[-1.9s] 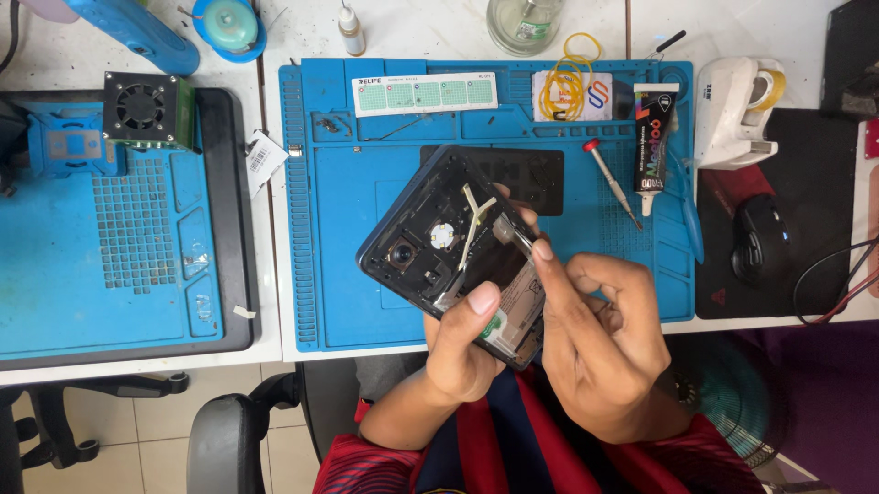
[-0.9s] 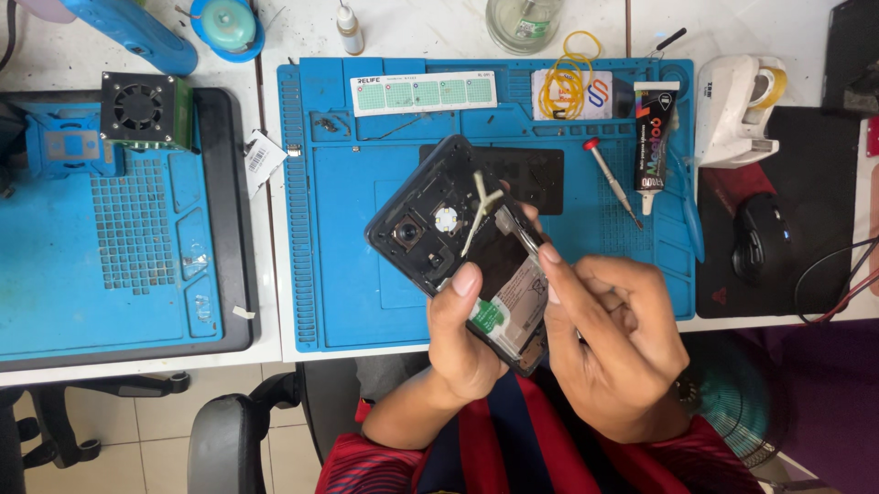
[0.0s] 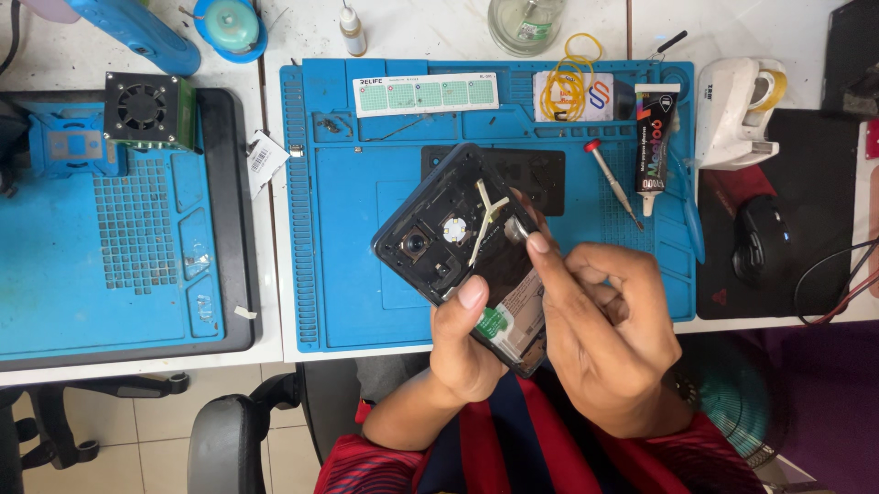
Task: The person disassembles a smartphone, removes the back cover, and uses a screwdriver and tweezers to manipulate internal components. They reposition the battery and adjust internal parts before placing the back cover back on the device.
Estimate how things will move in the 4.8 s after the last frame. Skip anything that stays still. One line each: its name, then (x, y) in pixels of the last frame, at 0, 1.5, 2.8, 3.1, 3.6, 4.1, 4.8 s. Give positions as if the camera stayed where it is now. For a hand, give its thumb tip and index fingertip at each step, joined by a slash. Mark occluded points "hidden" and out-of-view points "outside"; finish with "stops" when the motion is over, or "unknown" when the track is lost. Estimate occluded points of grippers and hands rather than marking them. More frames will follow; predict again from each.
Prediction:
smartphone with exposed battery: (472, 261) (483, 256) (453, 261) (466, 278) (483, 309) (484, 280) (485, 298)
curved metal tweezers: (525, 233) hidden (583, 325) (593, 326) (615, 327) (593, 277) (602, 293)
left hand: (475, 284)/(508, 205) (429, 230)/(514, 187) (469, 261)/(456, 235) (503, 296)/(490, 268) (527, 316)/(513, 287) (538, 296)/(490, 208) (482, 276)/(509, 200)
right hand: (549, 266)/(542, 241) (572, 271)/(578, 230) (544, 307)/(553, 287) (549, 318)/(573, 275) (528, 312)/(536, 289) (531, 280)/(537, 264) (565, 298)/(542, 271)

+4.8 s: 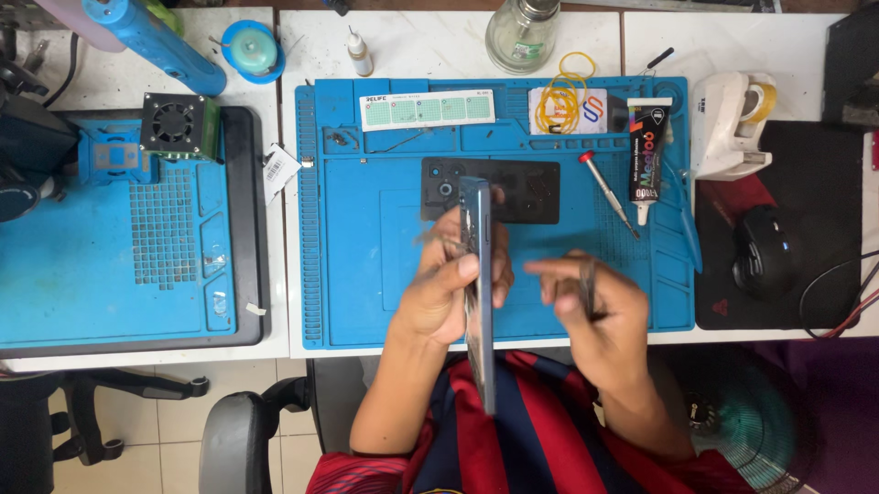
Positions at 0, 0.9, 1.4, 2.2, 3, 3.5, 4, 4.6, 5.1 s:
smartphone with exposed battery: (478, 288) (480, 288) (457, 261) (443, 253) (503, 240) (510, 255) (526, 247) (495, 259) (471, 306)
curved metal tweezers: (588, 285) (617, 241) stops
left hand: (473, 264)/(501, 201) (467, 250)/(511, 197) (441, 234)/(447, 176) (499, 283)/(388, 180) (438, 266)/(455, 237) (423, 268)/(432, 263) (429, 261)/(436, 256) (428, 237)/(411, 174) (417, 322)/(441, 301)
right hand: (554, 292)/(536, 270) (581, 239)/(594, 211) (484, 343)/(504, 302) (522, 290)/(527, 268) (565, 246)/(572, 209) (622, 263)/(616, 244) (627, 254)/(622, 219) (547, 278)/(579, 251) (492, 345)/(521, 306)

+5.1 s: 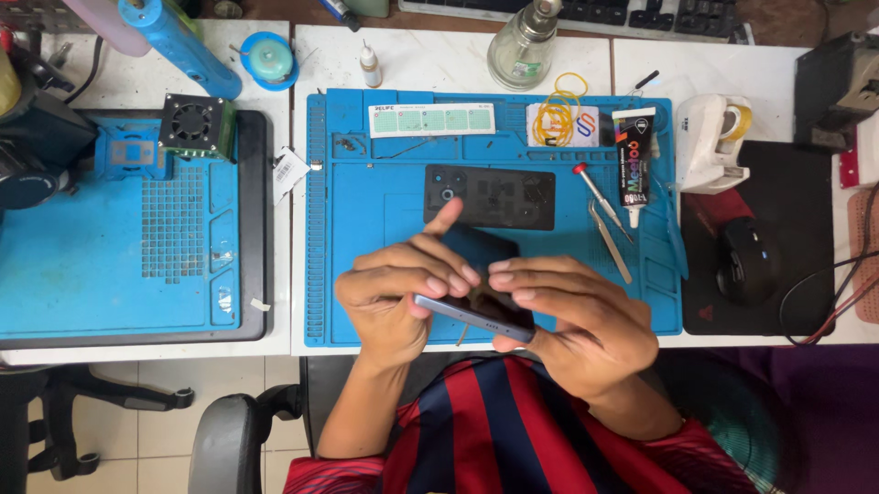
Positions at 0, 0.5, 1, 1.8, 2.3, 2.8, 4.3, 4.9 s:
smartphone with exposed battery: (475, 291) (469, 274) (471, 244) (457, 256) (477, 239) (483, 203) (488, 171) (483, 158)
left hand: (425, 302)/(446, 287) (413, 266)/(436, 250) (346, 200)/(398, 148) (334, 212)/(352, 211) (414, 253)/(509, 182) (444, 252)/(542, 173) (414, 210)/(544, 179) (422, 192)/(535, 157)
right hand: (493, 329)/(522, 291) (495, 302)/(510, 267) (513, 259)/(522, 234) (536, 267)/(549, 268) (578, 261)/(577, 272) (539, 274)/(543, 282) (571, 361)/(589, 316) (596, 490)/(581, 485)

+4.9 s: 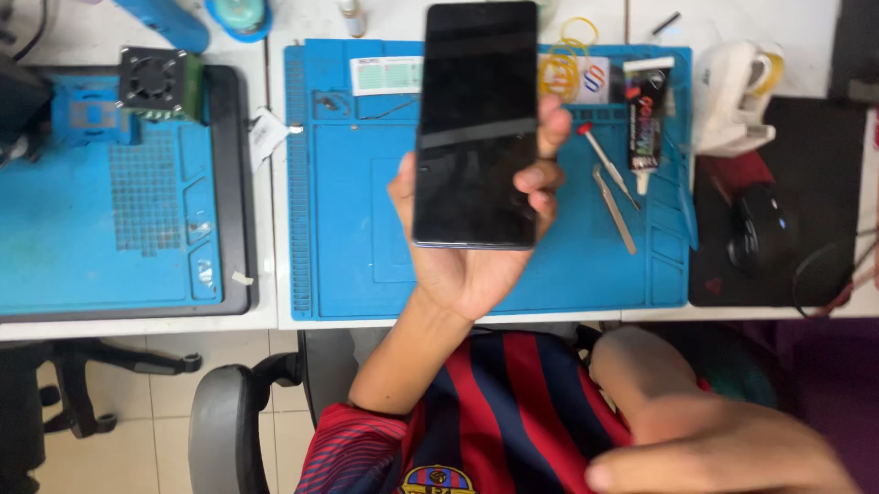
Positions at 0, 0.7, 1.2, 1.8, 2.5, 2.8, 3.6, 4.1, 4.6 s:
smartphone with exposed battery: (477, 126) (465, 143) (465, 148) (472, 124) (456, 173) (457, 174) (450, 188) (487, 242) (490, 255)
left hand: (407, 164)/(535, 125) (391, 171)/(518, 127) (403, 194)/(518, 125) (470, 195)/(432, 140) (428, 174)/(352, 129) (436, 186)/(359, 131) (439, 180)/(386, 141) (494, 240)/(449, 168) (498, 254)/(460, 173)
right hand: (588, 485)/(573, 480) (496, 261)/(511, 237) (503, 259)/(533, 236) (577, 194)/(560, 171) (567, 214)/(553, 184) (569, 214)/(555, 185) (544, 214)/(541, 164) (506, 191)/(503, 154) (514, 210)/(515, 177)

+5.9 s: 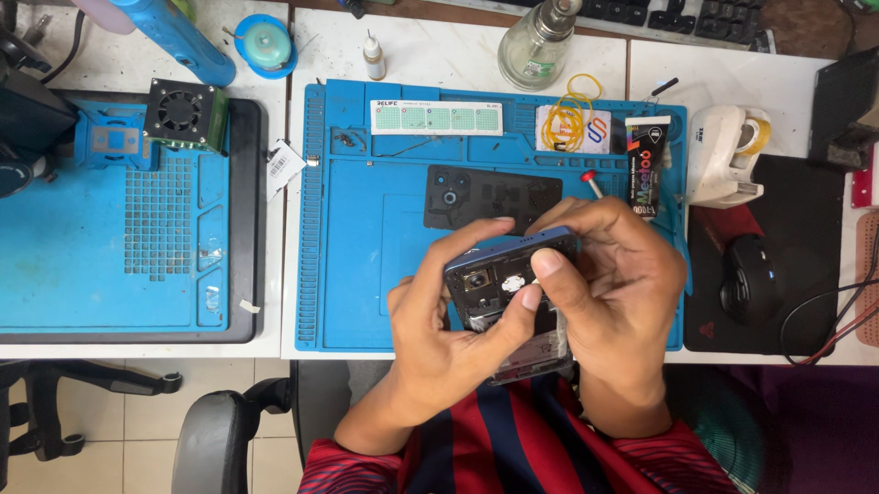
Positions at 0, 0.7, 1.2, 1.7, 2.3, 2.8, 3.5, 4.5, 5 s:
smartphone with exposed battery: (516, 305) (513, 315) (519, 313) (522, 315) (530, 325) (527, 325) (526, 324) (521, 324) (508, 299)
left hand: (536, 290)/(499, 218) (529, 297)/(491, 212) (542, 312)/(498, 226) (544, 315)/(506, 224) (548, 328)/(516, 231) (542, 312)/(511, 234) (552, 317)/(519, 244) (544, 305)/(507, 229) (510, 265)/(483, 193)
right hand: (539, 251)/(550, 244) (540, 268)/(539, 232) (543, 278)/(549, 244) (543, 286)/(556, 236) (561, 285)/(582, 217) (560, 292)/(579, 230) (561, 289)/(558, 256) (552, 278)/(547, 241) (536, 265)/(540, 196)

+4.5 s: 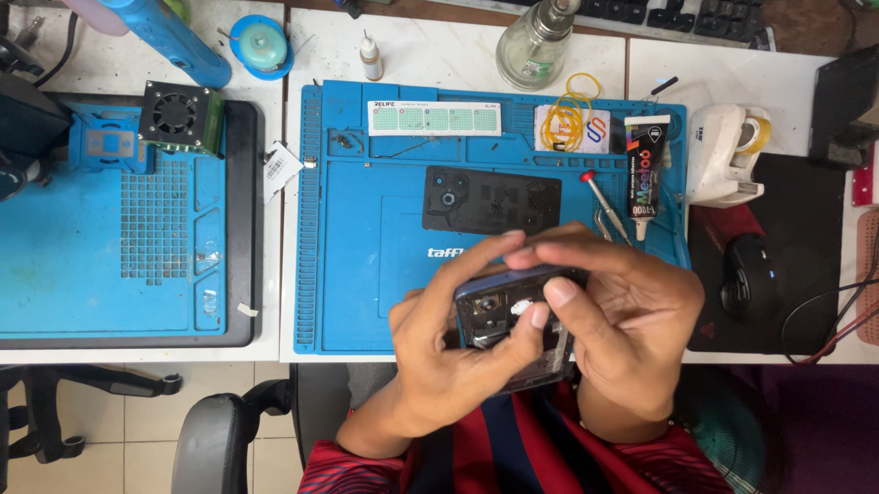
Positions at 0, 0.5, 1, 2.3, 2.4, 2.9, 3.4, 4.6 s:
smartphone with exposed battery: (519, 329) (506, 303) (509, 296) (437, 202) (433, 223) (448, 243) (466, 244) (498, 249)
left hand: (543, 309)/(504, 234) (508, 269)/(480, 196) (503, 282)/(462, 181) (400, 201)/(355, 156) (402, 225)/(341, 174) (425, 262)/(351, 216) (439, 283)/(414, 203) (469, 289)/(468, 218)
right hand: (550, 282)/(545, 245) (534, 268)/(538, 198) (544, 260)/(544, 194) (579, 368)/(603, 306) (591, 375)/(612, 305) (548, 259)/(536, 228) (508, 263)/(511, 200) (588, 177)/(596, 168)

